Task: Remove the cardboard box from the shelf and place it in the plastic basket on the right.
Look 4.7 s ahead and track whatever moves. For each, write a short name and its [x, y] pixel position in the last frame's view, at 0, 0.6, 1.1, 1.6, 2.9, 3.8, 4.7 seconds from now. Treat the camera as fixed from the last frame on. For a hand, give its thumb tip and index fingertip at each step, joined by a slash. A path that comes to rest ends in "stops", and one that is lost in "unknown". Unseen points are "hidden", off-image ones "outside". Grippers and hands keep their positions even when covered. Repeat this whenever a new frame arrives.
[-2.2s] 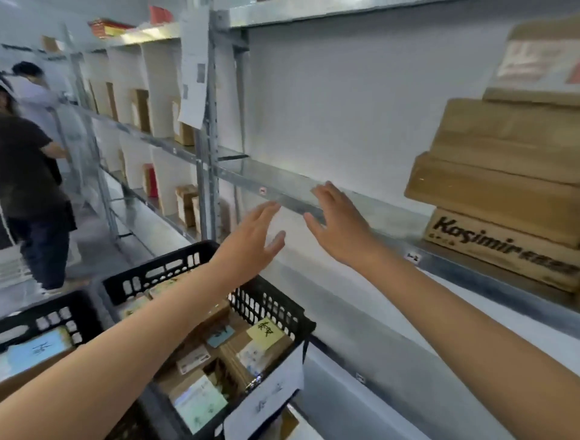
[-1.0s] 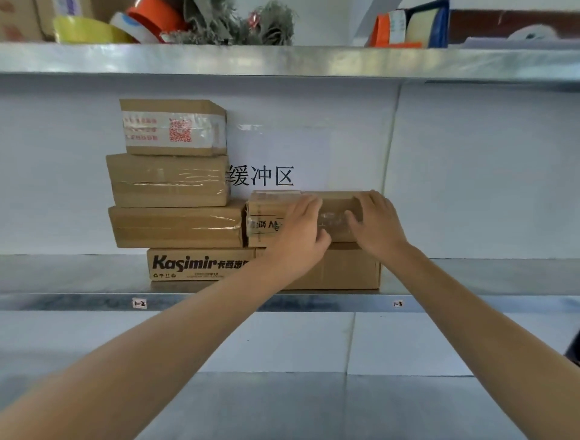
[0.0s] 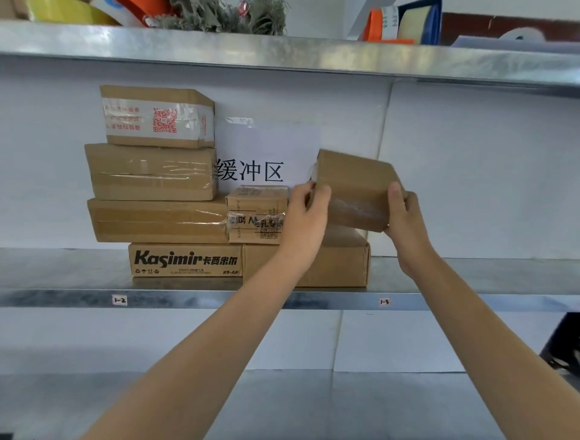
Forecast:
small cardboard box with blue note marked 2-4: [355, 191] [217, 235] outside outside hidden outside outside
left hand: [325, 187]/[327, 187] [157, 229]/[173, 227] outside outside outside outside outside
right hand: [394, 182]/[387, 192] [266, 230]/[278, 221] [47, 335]/[53, 303] outside outside outside outside

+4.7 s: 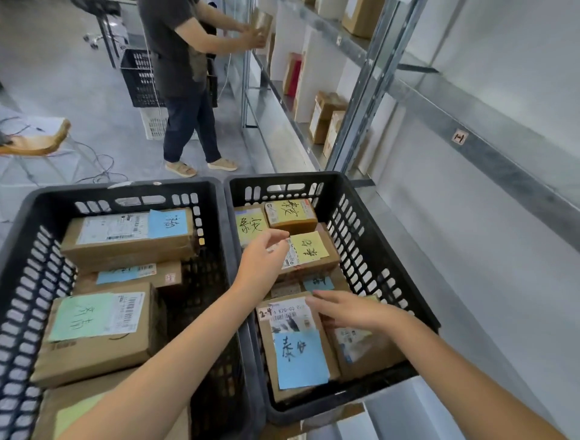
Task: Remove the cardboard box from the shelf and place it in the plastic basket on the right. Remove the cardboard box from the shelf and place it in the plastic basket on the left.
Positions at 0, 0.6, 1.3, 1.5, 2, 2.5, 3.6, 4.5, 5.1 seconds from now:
small cardboard box with printed Chinese text: hidden hidden hidden hidden hidden hidden outside [302, 205] [252, 208]
left hand: [284, 240]/[289, 231] [366, 290]/[362, 246] unknown
right hand: [300, 302]/[303, 295] [424, 273]/[432, 242] unknown

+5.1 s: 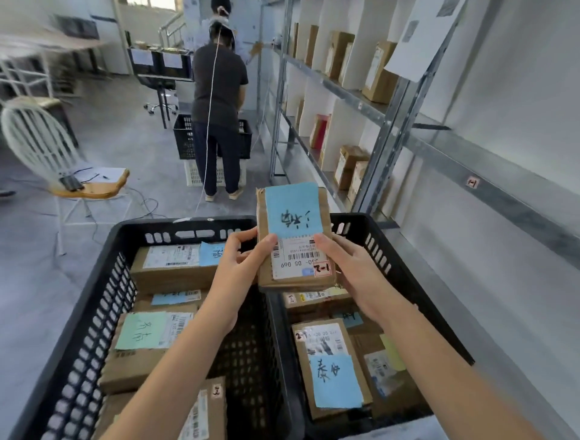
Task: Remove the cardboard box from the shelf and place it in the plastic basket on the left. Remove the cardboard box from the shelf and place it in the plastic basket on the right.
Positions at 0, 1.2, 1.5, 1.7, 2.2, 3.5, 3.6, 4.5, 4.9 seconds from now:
small cardboard box with printed Chinese text: [295, 238] [226, 326] [227, 328] [228, 333] [226, 340] hidden hidden hidden hidden
left hand: [275, 238]/[262, 232] [208, 324]/[196, 322] [210, 334]/[200, 323] [210, 335]/[207, 318] [202, 312]/[207, 309] outside unknown
right hand: [315, 241]/[309, 231] [230, 314]/[245, 309] [230, 327]/[238, 318] [228, 328]/[240, 320] [221, 305]/[237, 293] unknown

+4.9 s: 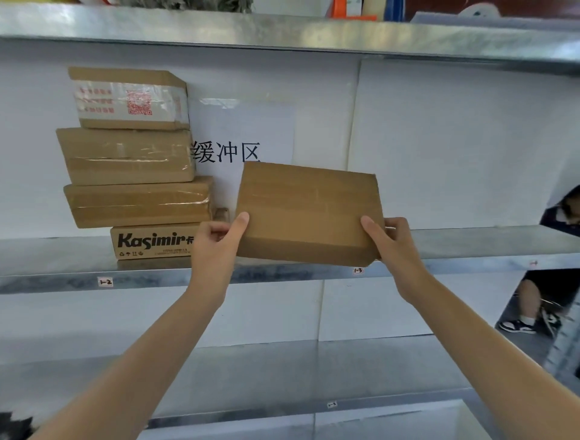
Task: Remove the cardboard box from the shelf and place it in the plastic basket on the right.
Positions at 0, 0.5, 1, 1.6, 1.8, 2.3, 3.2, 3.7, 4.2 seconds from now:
large cardboard box with red sticker: [308, 214] [253, 260] [177, 323] [127, 386] [115, 391] [3, 431] outside outside outside
left hand: [242, 213]/[234, 226] [172, 268]/[176, 258] [93, 389]/[97, 368] outside outside outside unknown
right hand: [365, 216]/[374, 222] [314, 261]/[318, 252] [247, 327]/[254, 303] [225, 319]/[212, 330] [217, 339]/[222, 350] [122, 367]/[135, 367] outside outside outside

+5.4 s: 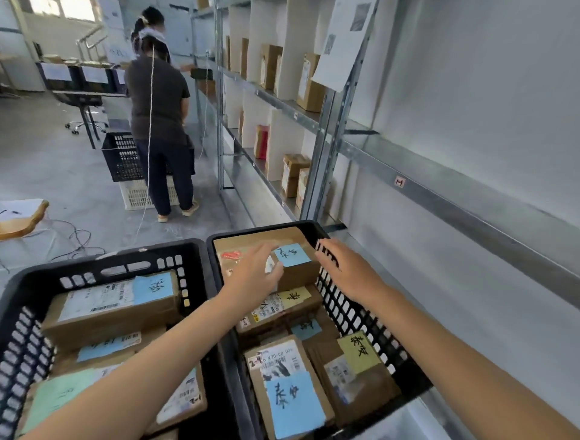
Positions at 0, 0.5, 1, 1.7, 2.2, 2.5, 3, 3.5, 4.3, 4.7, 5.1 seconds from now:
cardboard box with white tape and red QR code: outside outside outside outside hidden outside outside outside [318, 341] [247, 332] [256, 278]
left hand: [281, 262]/[280, 242] [422, 261]/[417, 216] outside unknown
right hand: [316, 251]/[319, 237] [471, 251]/[478, 226] outside unknown

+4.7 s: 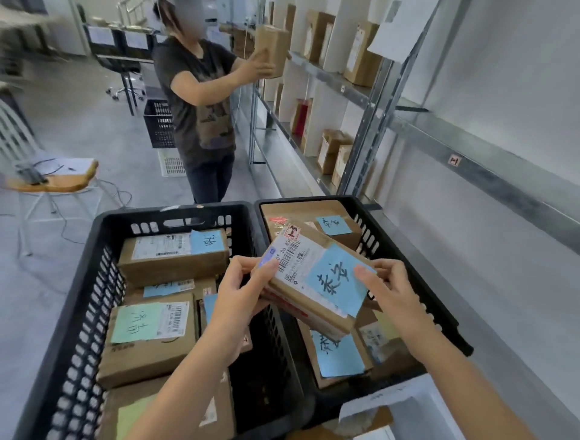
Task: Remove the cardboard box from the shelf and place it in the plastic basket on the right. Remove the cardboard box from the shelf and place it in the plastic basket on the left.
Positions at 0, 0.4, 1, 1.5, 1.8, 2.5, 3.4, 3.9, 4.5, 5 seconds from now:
cardboard box with white tape and red QR code: [314, 277] [322, 230] [368, 265] [332, 266] [324, 271] [328, 278] stops
left hand: [276, 263]/[269, 272] [275, 214]/[282, 219] [302, 241]/[311, 233] [290, 243]/[300, 236] [293, 243]/[300, 236] [333, 230]/[335, 217] outside outside unknown
right hand: [357, 270]/[365, 267] [355, 233]/[341, 234] [394, 270]/[383, 277] [349, 255]/[343, 262] [332, 259]/[328, 270] [369, 232]/[366, 223] outside unknown

